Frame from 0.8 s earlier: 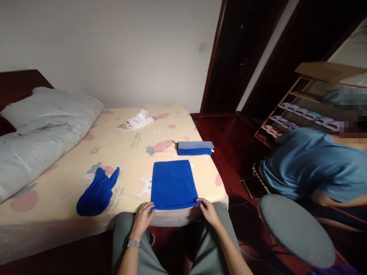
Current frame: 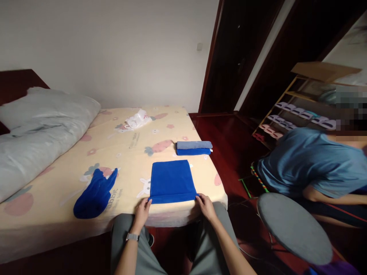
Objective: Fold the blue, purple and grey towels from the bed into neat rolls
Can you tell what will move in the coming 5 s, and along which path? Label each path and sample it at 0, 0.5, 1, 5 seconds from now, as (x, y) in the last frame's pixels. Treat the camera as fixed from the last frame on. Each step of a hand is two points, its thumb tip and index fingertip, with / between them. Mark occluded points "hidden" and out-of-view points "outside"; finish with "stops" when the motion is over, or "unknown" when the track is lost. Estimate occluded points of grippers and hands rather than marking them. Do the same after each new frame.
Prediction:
rolled grey and blue towels: (194, 148) (194, 148) (193, 147) (292, 217)
left hand: (151, 200)/(151, 199) (151, 197)/(151, 198) (150, 198)/(149, 196) (117, 190)/(114, 182)
right hand: (196, 196)/(194, 196) (195, 192)/(194, 191) (198, 158)/(196, 142) unknown

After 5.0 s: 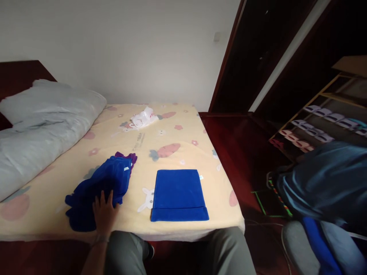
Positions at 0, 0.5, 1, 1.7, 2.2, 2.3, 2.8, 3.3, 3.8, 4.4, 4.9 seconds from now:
left hand: (117, 201)/(114, 192) (160, 214)/(162, 205) (157, 218)/(160, 208) (151, 222)/(157, 212) (169, 227)/(173, 212) (163, 225)/(166, 210) (154, 221)/(161, 211) (153, 214)/(156, 208) (154, 213)/(154, 208) (154, 213)/(155, 205) (154, 216)/(155, 209)

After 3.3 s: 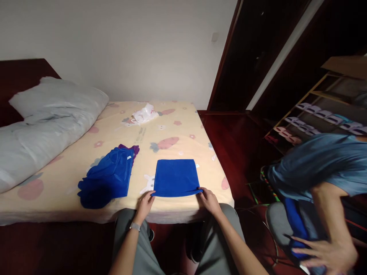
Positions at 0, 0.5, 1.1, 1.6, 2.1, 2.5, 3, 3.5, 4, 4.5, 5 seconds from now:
left hand: (153, 196)/(155, 192) (153, 195)/(154, 192) (154, 195)/(154, 189) (154, 197)/(154, 192) (166, 204)/(170, 193) (153, 198)/(159, 191) (155, 186)/(154, 181) (163, 189)/(166, 181) (161, 190)/(166, 181) (156, 178)/(156, 176) (161, 185)/(163, 177)
right hand: (201, 192)/(199, 188) (204, 191)/(202, 189) (202, 190)/(199, 189) (203, 191)/(203, 189) (188, 203)/(184, 190) (200, 197)/(194, 188) (199, 181)/(198, 182) (192, 185)/(189, 177) (196, 189)/(190, 178) (199, 177)/(196, 174) (194, 183)/(191, 176)

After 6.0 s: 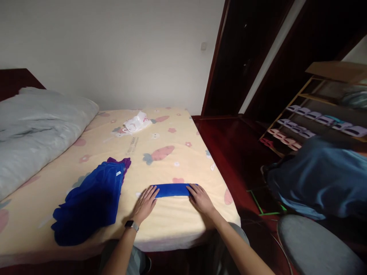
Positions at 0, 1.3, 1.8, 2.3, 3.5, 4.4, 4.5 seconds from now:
blue towel: (171, 190) (318, 211) (354, 262) (322, 231) stops
blue towel with white tag: (102, 192) (102, 192) (102, 192) (102, 192) (117, 180) (135, 176) (135, 176)
crumpled blue towel: hidden hidden hidden hidden (88, 205) (71, 165) (63, 154)
left hand: (156, 200)/(160, 189) (146, 206)/(148, 199) (146, 208)/(148, 201) (102, 214)/(96, 210) (125, 174)/(124, 176) (36, 149)/(32, 152) (23, 131)/(23, 136)
right hand: (192, 196)/(187, 187) (324, 227)/(321, 221) outside/(324, 271) unknown

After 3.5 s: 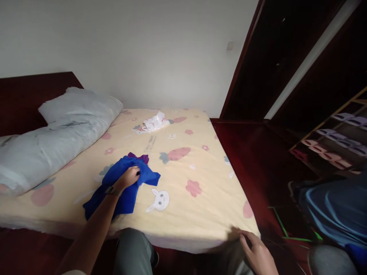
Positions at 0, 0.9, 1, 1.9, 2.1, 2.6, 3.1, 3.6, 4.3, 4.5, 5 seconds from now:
blue towel with white tag: (138, 173) (154, 172) (154, 172) (154, 172) (154, 172) (154, 172) (154, 172) (159, 171) (201, 221) (207, 219) (208, 242)
crumpled blue towel: (114, 191) (104, 154) (100, 144) (126, 169) (125, 168) (123, 164) (124, 168) (125, 171) stops
left hand: (145, 169)/(143, 170) (79, 138)/(76, 140) (73, 123)/(72, 127) (123, 192)/(125, 192) (128, 185)/(126, 187) (106, 154)/(109, 156) unknown
right hand: (240, 235)/(238, 232) (240, 235)/(238, 232) (240, 235)/(238, 232) (240, 233)/(237, 231) (240, 233)/(238, 231) (241, 233)/(237, 230) (240, 233)/(237, 231) (241, 232)/(238, 230) (207, 225)/(200, 221) (217, 228)/(211, 214) (206, 233)/(201, 226)

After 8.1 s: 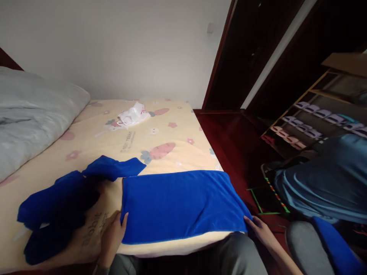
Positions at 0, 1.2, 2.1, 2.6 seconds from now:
blue towel with white tag: (182, 205) (173, 209) (175, 201) (174, 205)
left hand: (124, 211)/(122, 213) (121, 183)/(118, 185) (109, 225)/(107, 227) (127, 223)/(128, 217)
right hand: (245, 217)/(245, 220) (224, 176)/(225, 179) (240, 205)/(242, 212) (230, 183)/(231, 183)

